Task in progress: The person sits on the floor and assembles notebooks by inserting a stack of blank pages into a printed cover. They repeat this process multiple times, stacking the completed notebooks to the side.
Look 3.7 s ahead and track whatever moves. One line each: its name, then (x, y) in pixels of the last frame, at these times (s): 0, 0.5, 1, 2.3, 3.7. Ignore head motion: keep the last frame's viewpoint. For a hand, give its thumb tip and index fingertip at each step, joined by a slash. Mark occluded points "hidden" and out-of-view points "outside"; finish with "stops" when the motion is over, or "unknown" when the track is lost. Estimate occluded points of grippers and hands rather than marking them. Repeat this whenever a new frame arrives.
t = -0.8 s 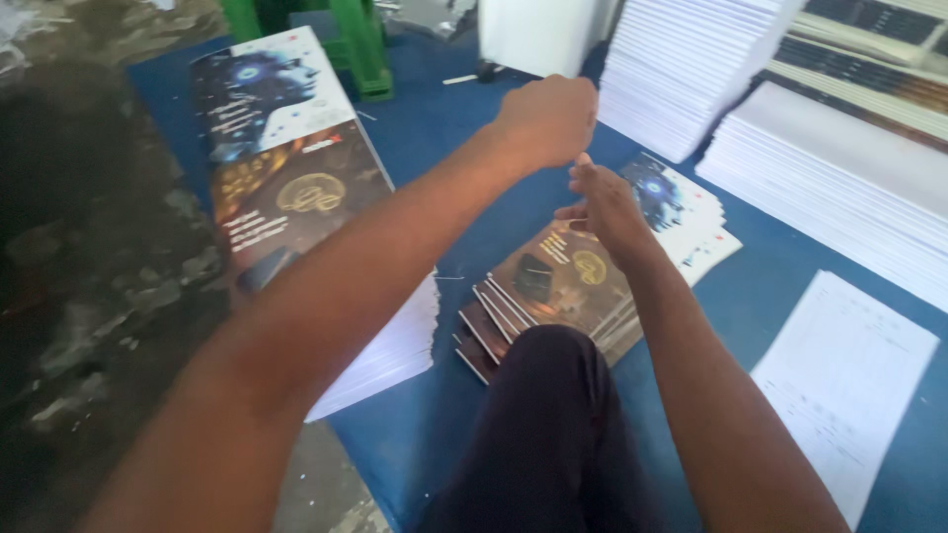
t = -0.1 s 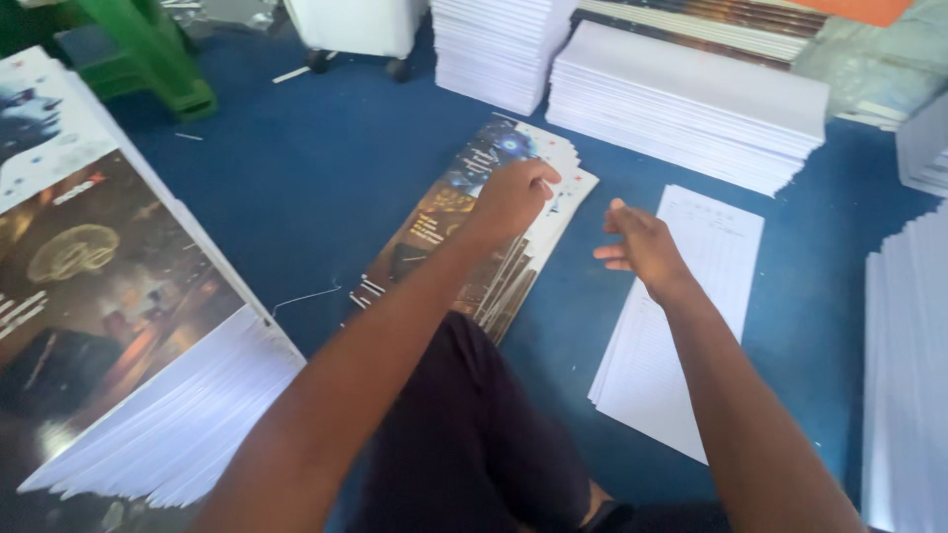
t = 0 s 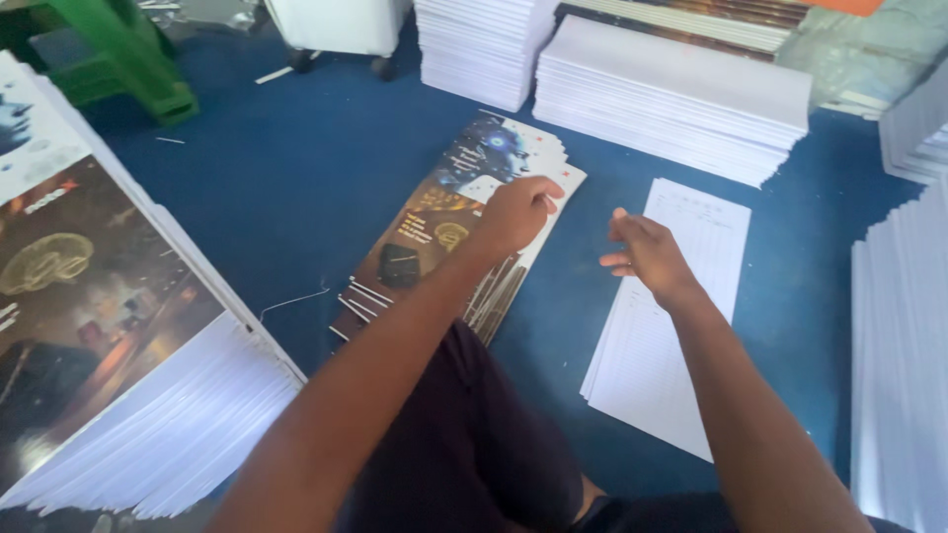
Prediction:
thin stack of white index pages: (670, 314) (670, 314) (685, 303) (682, 295) (683, 294)
left hand: (545, 202)/(557, 196) (602, 282)/(609, 275) (606, 337)/(610, 327) (619, 353)/(609, 347) (620, 355)/(607, 338)
right hand: (619, 211)/(612, 227) (688, 293)/(688, 307) (706, 350)/(727, 358) (697, 363)/(713, 378) (698, 367)/(721, 370)

